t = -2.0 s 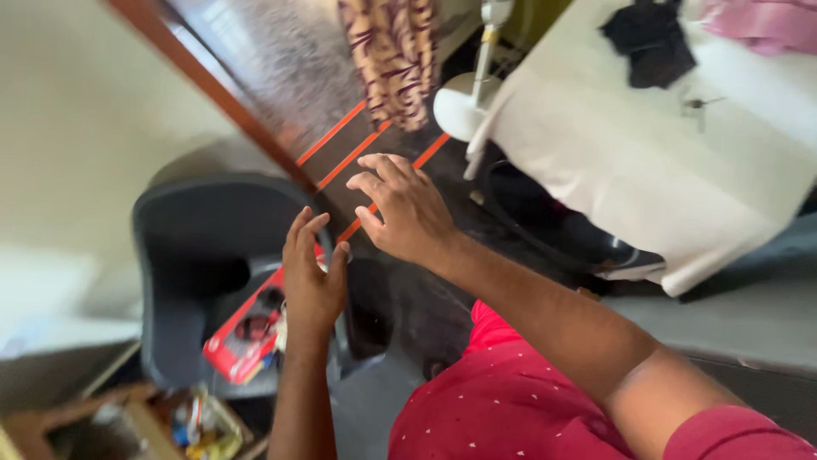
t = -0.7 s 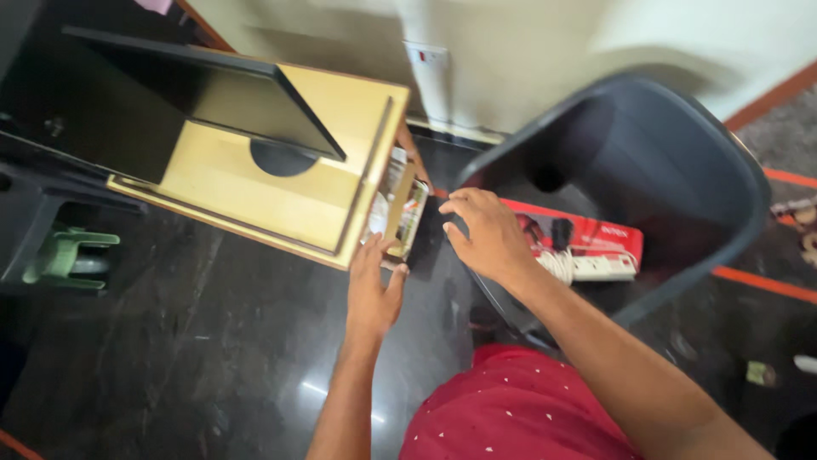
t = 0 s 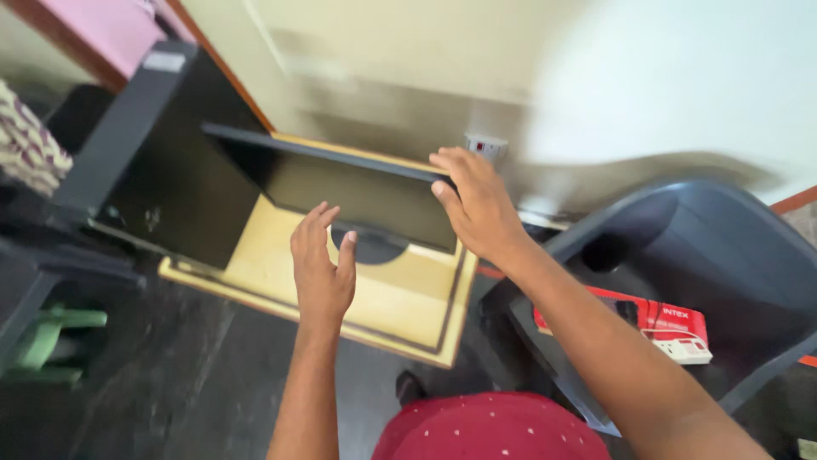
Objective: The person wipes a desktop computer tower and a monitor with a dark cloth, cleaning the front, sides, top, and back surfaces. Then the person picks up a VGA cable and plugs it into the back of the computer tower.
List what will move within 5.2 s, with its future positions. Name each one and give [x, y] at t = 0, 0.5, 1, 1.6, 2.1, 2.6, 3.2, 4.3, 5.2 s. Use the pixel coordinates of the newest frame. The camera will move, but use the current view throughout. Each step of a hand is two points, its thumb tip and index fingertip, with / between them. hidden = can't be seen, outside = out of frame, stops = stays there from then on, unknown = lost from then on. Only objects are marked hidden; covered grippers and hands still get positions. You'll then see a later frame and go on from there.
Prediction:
black computer monitor: [342, 192] [333, 175] [342, 177] [340, 170] [329, 165] stops
black desktop computer tower: [166, 160] [166, 160] [166, 160] [166, 160] [166, 160] [166, 160] [143, 117] [94, 125] [94, 125]
left hand: [350, 236]/[334, 209] [319, 153]/[310, 128] [321, 149]/[314, 130] [317, 138]/[312, 120] [276, 192]/[256, 154] [85, 214]/outside [92, 175]/[58, 139] [110, 182]/[61, 136] [561, 442]/[565, 429]
right hand: [437, 185]/[435, 157] [420, 156]/[420, 142] [419, 166]/[422, 156] [417, 162]/[422, 152] [390, 160]/[393, 134] [200, 243]/[185, 233] [119, 174]/[147, 150] [156, 224]/[168, 198] [593, 457]/[601, 436]

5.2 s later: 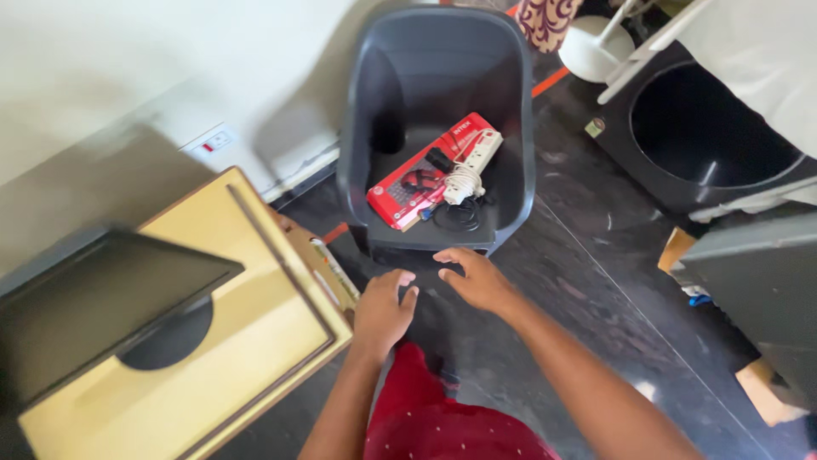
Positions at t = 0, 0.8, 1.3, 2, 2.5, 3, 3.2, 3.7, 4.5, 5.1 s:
black VGA cable with blue connectors: [453, 216] [453, 216] [478, 212] [476, 210] [475, 219] [462, 218] [417, 241] [276, 371] outside outside
left hand: [413, 290]/[409, 278] [453, 256]/[450, 240] [451, 257]/[450, 246] [452, 254]/[451, 242] [447, 247]/[441, 233] [405, 245]/[395, 226] [370, 283]/[357, 263] [207, 449]/[197, 418] outside outside
right hand: [443, 275]/[439, 257] [479, 235]/[478, 209] [483, 226]/[480, 219] [481, 222]/[481, 217] [488, 229]/[486, 214] [488, 222]/[480, 218] [448, 238]/[435, 238] [274, 372]/[267, 375] outside outside

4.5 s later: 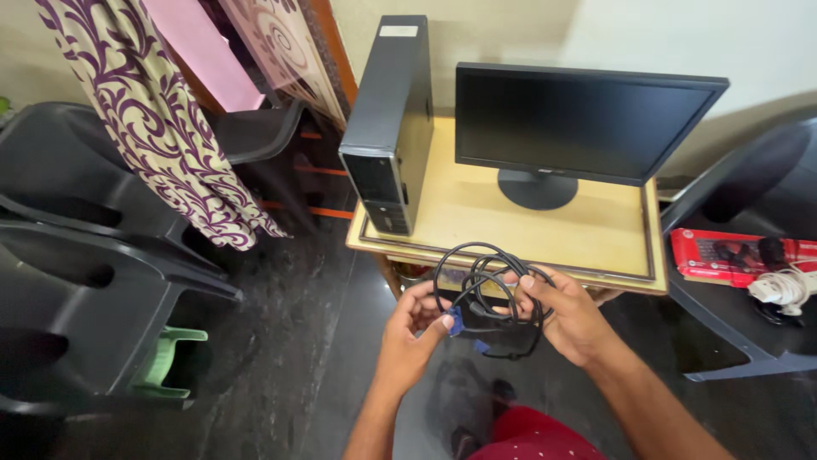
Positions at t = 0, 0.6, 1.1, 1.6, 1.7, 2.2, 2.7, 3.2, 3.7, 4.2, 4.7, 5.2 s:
black VGA cable with blue connectors: [494, 300] [477, 232] [445, 220] [349, 255] [339, 270] [333, 264] [358, 285] [342, 330] [373, 334] [364, 254] [321, 276] [320, 260]
left hand: [452, 324]/[440, 286] [438, 263]/[432, 224] [406, 239]/[396, 233] [320, 252]/[331, 242] [315, 266]/[338, 245] [323, 252]/[328, 253] [323, 259]/[334, 258] [342, 339]/[345, 328] [330, 296]/[343, 274] [311, 265]/[329, 268] [308, 271]/[316, 291] [307, 252]/[320, 255]
right hand: [527, 279]/[509, 279] [515, 213]/[501, 216] [479, 206]/[473, 211] [393, 248]/[391, 249] [383, 257]/[385, 257] [393, 298]/[389, 310] [354, 337]/[370, 317] [394, 322]/[402, 288] [381, 358]/[379, 356] [464, 315]/[469, 312] [384, 309]/[390, 273] [320, 347]/[332, 337]

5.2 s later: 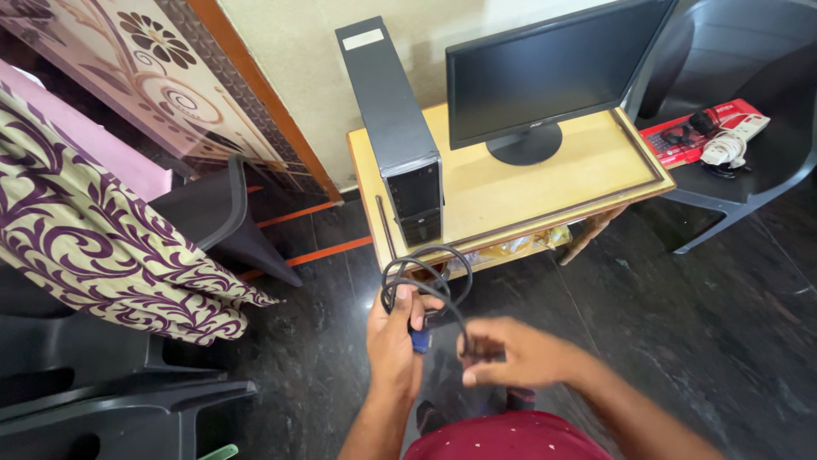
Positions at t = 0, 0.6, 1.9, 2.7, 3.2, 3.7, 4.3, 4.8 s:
black VGA cable with blue connectors: [428, 291] [451, 295] [445, 325] [482, 347] [445, 327] [453, 317] [498, 282] [452, 263]
left hand: [406, 288]/[418, 286] [419, 304]/[440, 308] [418, 326]/[435, 328] [442, 355]/[448, 345] [428, 319]/[427, 317] [417, 319]/[423, 302] [423, 345]/[425, 336] [423, 308]/[430, 290]
right hand: [471, 382]/[472, 366] [556, 311]/[540, 331] [534, 347]/[500, 328] [527, 277]/[523, 274] [478, 343]/[465, 301] [485, 295]/[492, 312] [531, 244]/[514, 264] [499, 267]/[490, 293]

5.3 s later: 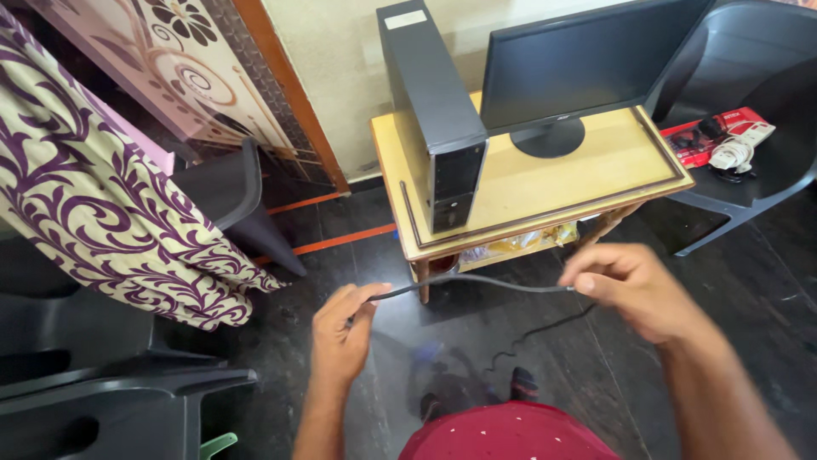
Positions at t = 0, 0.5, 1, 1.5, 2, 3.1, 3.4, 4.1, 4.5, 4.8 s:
black desktop computer tower: [431, 111] [431, 111] [431, 111] [431, 111] [431, 111] [431, 111] [431, 111] [431, 111] [430, 75] [442, 75]
black VGA cable with blue connectors: [466, 279] [446, 254] [417, 203] [419, 217] [323, 226] [305, 96] [307, 47] [367, 24] [381, 32] [386, 32]
left hand: [374, 305]/[383, 290] [275, 313]/[268, 314] [322, 310]/[309, 288] [308, 311]/[314, 283] [225, 256]/[240, 244] [292, 33]/[305, 48] outside/[336, 10] outside outside [367, 1]/outside
right hand: [574, 281]/[565, 278] [592, 275]/[586, 271] [512, 272]/[501, 238] [504, 260]/[493, 241] [397, 237]/[391, 210] [329, 130]/[332, 110] [321, 74]/[328, 58] [362, 18]/[400, 70] [399, 22]/[404, 71] [407, 24]/[420, 70]

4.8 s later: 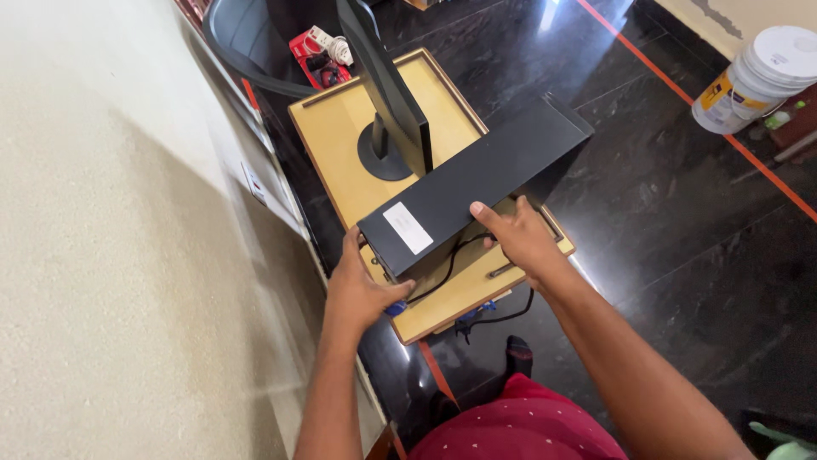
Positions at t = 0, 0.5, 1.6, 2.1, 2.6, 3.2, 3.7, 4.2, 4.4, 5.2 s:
black desktop computer tower: [472, 192] [467, 175] [451, 177] stops
black VGA cable with blue connectors: [462, 245] [471, 228] [414, 346] [404, 345] [397, 342] [393, 334] [396, 336] [393, 333] [393, 332] [398, 338]
left hand: [411, 285]/[356, 225] [438, 275]/[367, 228] [391, 313]/[399, 305] [398, 301]/[402, 299] [389, 312]/[395, 312] [388, 308]/[395, 306] [391, 309]/[399, 306] [386, 308]/[393, 302] [388, 309]/[395, 304] [392, 318]/[399, 306]
right hand: [476, 208]/[492, 205] [485, 176]/[483, 167] [446, 325]/[432, 319] [414, 311]/[408, 316] [402, 312]/[399, 316] [399, 303]/[397, 309] [401, 307]/[401, 313] [396, 307]/[398, 311] [400, 310]/[399, 312] [403, 319]/[411, 316]

